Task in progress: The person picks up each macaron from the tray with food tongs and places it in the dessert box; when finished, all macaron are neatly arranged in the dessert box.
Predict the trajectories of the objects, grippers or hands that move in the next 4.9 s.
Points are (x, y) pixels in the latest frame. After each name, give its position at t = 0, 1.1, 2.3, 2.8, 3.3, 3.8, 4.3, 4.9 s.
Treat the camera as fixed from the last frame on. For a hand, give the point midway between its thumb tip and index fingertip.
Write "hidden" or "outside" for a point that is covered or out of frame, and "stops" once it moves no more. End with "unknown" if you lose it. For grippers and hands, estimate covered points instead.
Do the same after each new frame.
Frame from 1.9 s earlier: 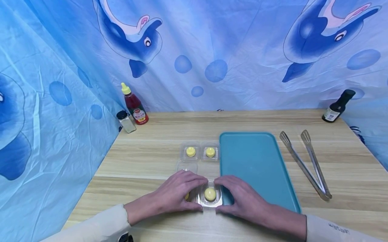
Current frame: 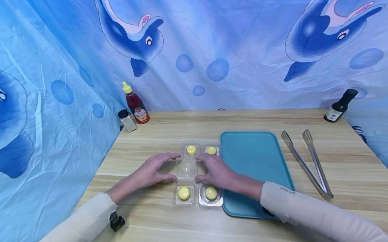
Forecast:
clear plastic dessert box lid: (187, 169) (188, 163) (193, 155) (195, 155) (192, 157) (190, 166) (186, 185) (184, 192)
left hand: (174, 168) (177, 162) (182, 156) (184, 157) (183, 158) (180, 168) (176, 186) (175, 195)
right hand: (191, 170) (191, 158) (200, 161) (202, 161) (194, 158) (191, 168) (187, 186) (184, 196)

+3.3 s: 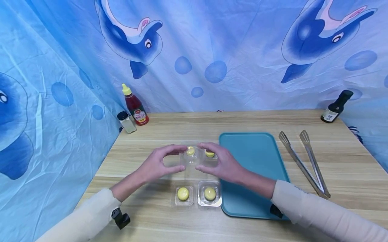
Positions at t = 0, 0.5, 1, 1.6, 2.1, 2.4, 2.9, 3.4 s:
clear plastic dessert box lid: (191, 158) (189, 166) (185, 185) (183, 193) stops
left hand: (182, 159) (179, 169) (175, 186) (174, 195) stops
right hand: (193, 159) (190, 169) (186, 186) (184, 196) (183, 196) (183, 197) (183, 198) (188, 195)

